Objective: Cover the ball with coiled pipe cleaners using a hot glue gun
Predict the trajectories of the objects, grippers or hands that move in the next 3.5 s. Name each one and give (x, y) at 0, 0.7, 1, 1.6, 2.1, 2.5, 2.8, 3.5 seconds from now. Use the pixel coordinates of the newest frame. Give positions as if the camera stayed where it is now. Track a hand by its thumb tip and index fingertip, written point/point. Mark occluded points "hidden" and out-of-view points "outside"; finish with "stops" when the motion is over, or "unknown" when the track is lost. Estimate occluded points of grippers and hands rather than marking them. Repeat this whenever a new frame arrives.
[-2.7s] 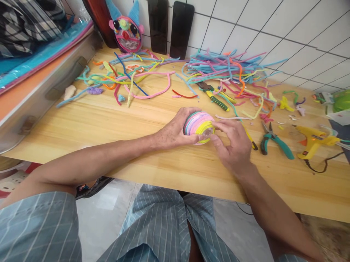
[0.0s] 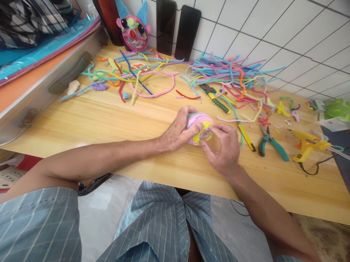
left hand: (204, 125)/(196, 114) (205, 126)/(195, 114) (203, 126)/(198, 108) (199, 123)/(198, 111) (201, 127)/(199, 110) (202, 133)/(203, 110) (201, 134)/(201, 110) (203, 128)/(195, 109)

